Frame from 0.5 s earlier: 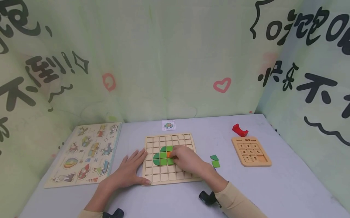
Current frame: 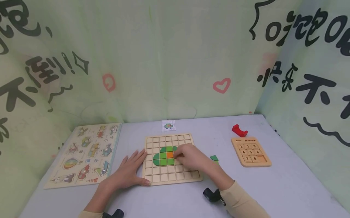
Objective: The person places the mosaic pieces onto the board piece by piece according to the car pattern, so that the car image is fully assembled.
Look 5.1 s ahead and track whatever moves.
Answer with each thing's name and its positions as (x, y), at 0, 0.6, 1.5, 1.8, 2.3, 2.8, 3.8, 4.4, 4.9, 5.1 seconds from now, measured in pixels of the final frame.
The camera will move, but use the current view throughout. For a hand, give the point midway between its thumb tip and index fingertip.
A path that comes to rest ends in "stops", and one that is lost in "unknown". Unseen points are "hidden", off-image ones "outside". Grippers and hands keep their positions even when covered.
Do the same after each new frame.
light green square tile: (217, 163) (217, 163) (216, 164) (215, 164) (209, 158) (204, 157) (197, 155) (182, 159) (177, 160) (177, 161)
right hand: (180, 157) (196, 150) (214, 159) (215, 160) (211, 156) (207, 156) (200, 151) (187, 156) (183, 157) (183, 159)

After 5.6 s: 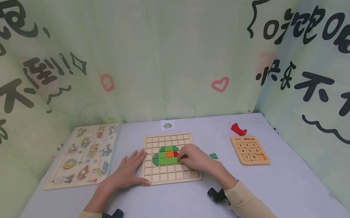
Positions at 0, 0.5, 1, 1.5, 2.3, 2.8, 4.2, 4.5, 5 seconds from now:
dark green quarter-circle tile: (214, 156) (214, 157) (213, 157) (213, 157) (210, 155) (206, 156) (186, 157) (185, 159) (184, 160)
right hand: (183, 160) (191, 154) (204, 152) (213, 154) (214, 154) (210, 156) (191, 155) (189, 158) (190, 159)

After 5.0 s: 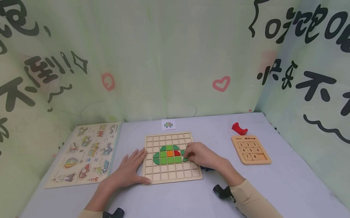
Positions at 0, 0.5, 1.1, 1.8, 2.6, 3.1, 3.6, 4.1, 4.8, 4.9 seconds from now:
blue semicircle tile: (202, 164) (202, 164) (202, 164) (202, 164) (201, 164) (198, 161) (183, 165) (178, 165) stops
right hand: (191, 158) (189, 157) (189, 156) (203, 159) (206, 162) (204, 159) (190, 164) (184, 164) (183, 168) (183, 167)

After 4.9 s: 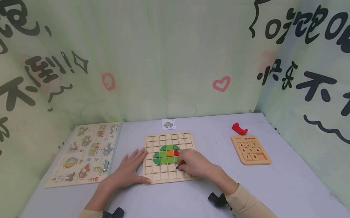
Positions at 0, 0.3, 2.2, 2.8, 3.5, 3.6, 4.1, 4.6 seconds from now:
blue semicircle tile: hidden hidden (202, 166) (200, 161) (191, 157) (188, 157) (179, 162) (178, 164)
right hand: (183, 167) (184, 168) (206, 166) (206, 160) (196, 156) (192, 156) (184, 161) (183, 162)

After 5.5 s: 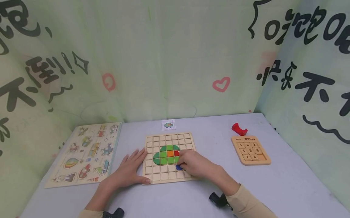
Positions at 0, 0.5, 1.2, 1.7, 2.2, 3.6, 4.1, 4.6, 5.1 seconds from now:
blue semicircle tile: (208, 169) (208, 169) (208, 169) (203, 168) (202, 166) (196, 165) (188, 161) (170, 165) (163, 169)
right hand: (183, 165) (186, 164) (207, 164) (208, 167) (207, 165) (199, 162) (192, 160) (175, 164) (168, 167)

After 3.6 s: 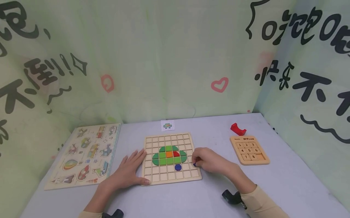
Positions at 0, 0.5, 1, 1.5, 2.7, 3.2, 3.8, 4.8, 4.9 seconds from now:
blue semicircle tile: (195, 165) (187, 161) (169, 165) (163, 170) stops
right hand: (199, 163) (191, 160) (174, 164) (167, 167) (171, 167) (184, 163) (199, 163) (211, 165) (210, 165)

